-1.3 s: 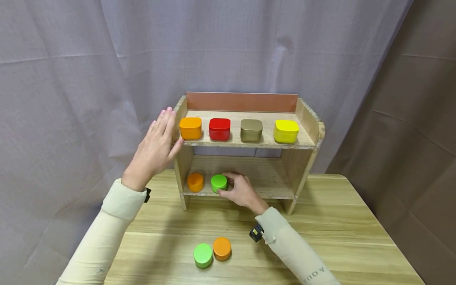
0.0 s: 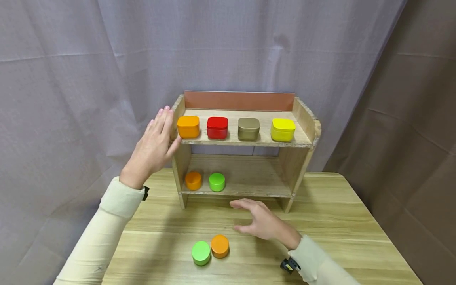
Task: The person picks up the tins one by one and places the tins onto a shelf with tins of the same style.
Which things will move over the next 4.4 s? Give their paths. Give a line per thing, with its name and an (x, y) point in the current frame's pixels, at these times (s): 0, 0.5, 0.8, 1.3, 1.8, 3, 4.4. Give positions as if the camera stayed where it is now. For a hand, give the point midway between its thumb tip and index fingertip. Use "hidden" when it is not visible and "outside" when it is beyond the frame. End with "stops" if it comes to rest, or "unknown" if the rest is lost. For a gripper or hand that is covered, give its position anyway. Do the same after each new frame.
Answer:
round orange tin: (220, 246) (220, 246) (220, 246) (220, 246) (222, 243) (244, 204) (241, 182)
right hand: (239, 215) (235, 234) (230, 240) (226, 244) (229, 243) (251, 204) (248, 182)

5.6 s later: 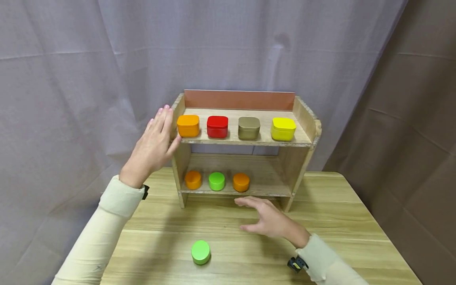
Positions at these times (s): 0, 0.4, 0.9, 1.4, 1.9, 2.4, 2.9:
round green tin: (200, 252) (200, 252) (200, 252) (202, 252) (228, 238) (262, 216) (274, 192)
right hand: (244, 213) (229, 231) (214, 249) (210, 252) (235, 237) (267, 216) (280, 194)

